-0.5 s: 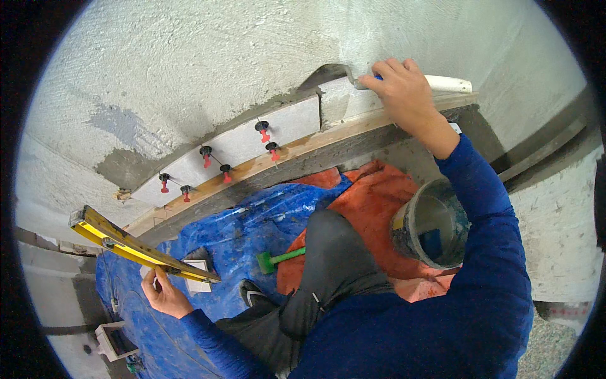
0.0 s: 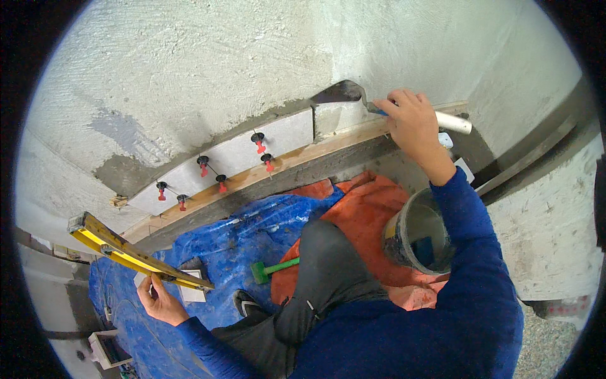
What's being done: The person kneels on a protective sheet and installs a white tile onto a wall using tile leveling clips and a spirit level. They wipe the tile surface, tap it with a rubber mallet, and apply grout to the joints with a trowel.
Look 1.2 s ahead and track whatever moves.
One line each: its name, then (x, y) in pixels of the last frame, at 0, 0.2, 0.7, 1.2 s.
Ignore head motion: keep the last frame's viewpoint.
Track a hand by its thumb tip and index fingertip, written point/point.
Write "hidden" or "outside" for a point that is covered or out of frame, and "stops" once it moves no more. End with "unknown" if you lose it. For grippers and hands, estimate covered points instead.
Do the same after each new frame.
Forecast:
trowel with blue handle: (354, 95) (335, 126) (333, 119) (349, 111)
right hand: (386, 117)/(377, 105) (364, 136)/(362, 122) (360, 123)/(363, 115) (375, 109)/(377, 99)

